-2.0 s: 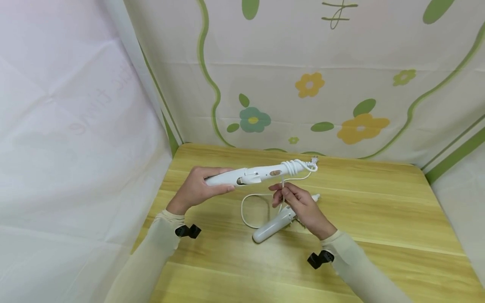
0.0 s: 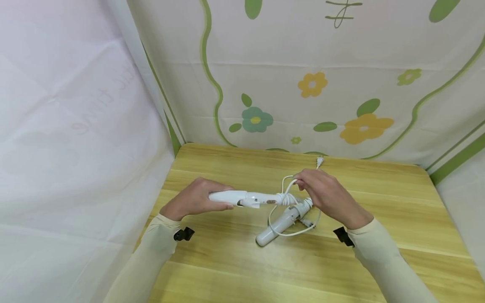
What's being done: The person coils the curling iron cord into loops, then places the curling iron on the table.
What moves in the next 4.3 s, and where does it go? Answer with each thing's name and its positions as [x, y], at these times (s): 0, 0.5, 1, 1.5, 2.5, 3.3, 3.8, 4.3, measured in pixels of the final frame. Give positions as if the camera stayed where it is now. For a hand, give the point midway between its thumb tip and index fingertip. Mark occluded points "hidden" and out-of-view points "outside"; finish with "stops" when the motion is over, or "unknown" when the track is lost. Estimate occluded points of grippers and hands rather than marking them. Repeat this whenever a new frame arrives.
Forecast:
white curling iron with cord: hidden [259, 211] [261, 185] [255, 169] [248, 173] [264, 214] [262, 201] [260, 183]

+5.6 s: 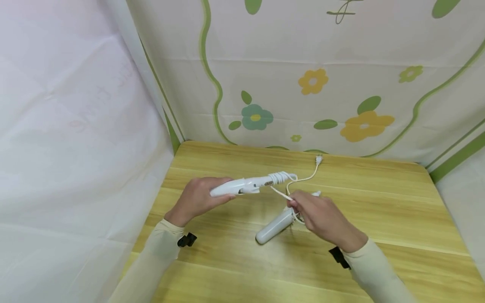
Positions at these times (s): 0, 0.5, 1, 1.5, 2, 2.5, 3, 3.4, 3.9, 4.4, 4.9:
white curling iron with cord: [252, 183] [256, 212] [260, 215] [264, 186] [255, 169] [252, 175] [259, 213] [265, 224] [267, 206] [266, 198] [254, 176]
left hand: [234, 191] [234, 215] [235, 216] [240, 194] [234, 181] [233, 185] [240, 216] [241, 224] [243, 210] [241, 202] [233, 188]
right hand: [291, 208] [295, 196] [285, 204] [279, 205] [278, 209] [286, 213] [295, 208] [290, 209] [278, 220] stops

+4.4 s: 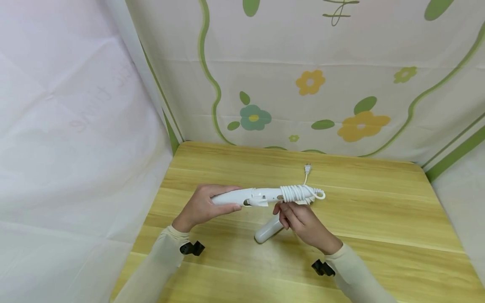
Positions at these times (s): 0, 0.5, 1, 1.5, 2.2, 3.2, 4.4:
white curling iron with cord: [264, 196] [252, 175] [246, 167] [252, 189] [261, 224] [260, 195] [255, 187]
left hand: [240, 200] [231, 187] [225, 180] [233, 198] [236, 224] [235, 200] [237, 196]
right hand: [279, 213] [277, 215] [274, 213] [286, 204] [281, 206] [275, 211] [285, 218]

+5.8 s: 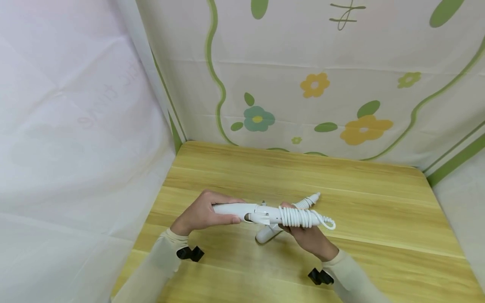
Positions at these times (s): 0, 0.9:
white curling iron with cord: [268, 215] [254, 181]
left hand: [242, 215] [231, 193]

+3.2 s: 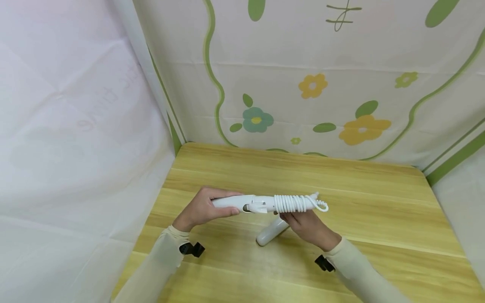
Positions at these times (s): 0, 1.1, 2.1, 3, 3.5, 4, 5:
white curling iron with cord: [265, 204] [259, 187] [264, 202] [270, 218] [269, 205] [262, 192] [265, 205]
left hand: [241, 206] [237, 194] [244, 208] [245, 219] [245, 208] [241, 200] [246, 211]
right hand: [278, 214] [276, 208] [289, 214] [279, 211] [278, 211] [276, 216] [281, 210]

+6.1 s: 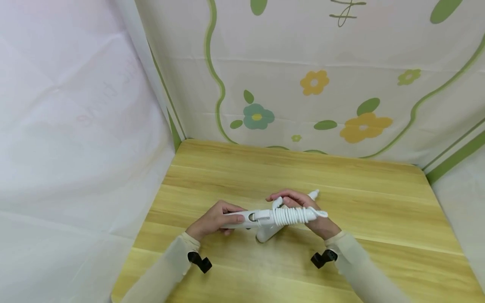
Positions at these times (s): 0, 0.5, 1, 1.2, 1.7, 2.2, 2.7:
white curling iron with cord: [268, 217] [268, 210] [269, 195] [269, 188] [267, 173] [265, 175] [266, 179]
left hand: [248, 219] [249, 216] [251, 204] [252, 197] [252, 185] [253, 188] [252, 193]
right hand: [278, 202] [278, 205] [280, 192] [281, 187] [277, 172] [276, 172] [273, 182]

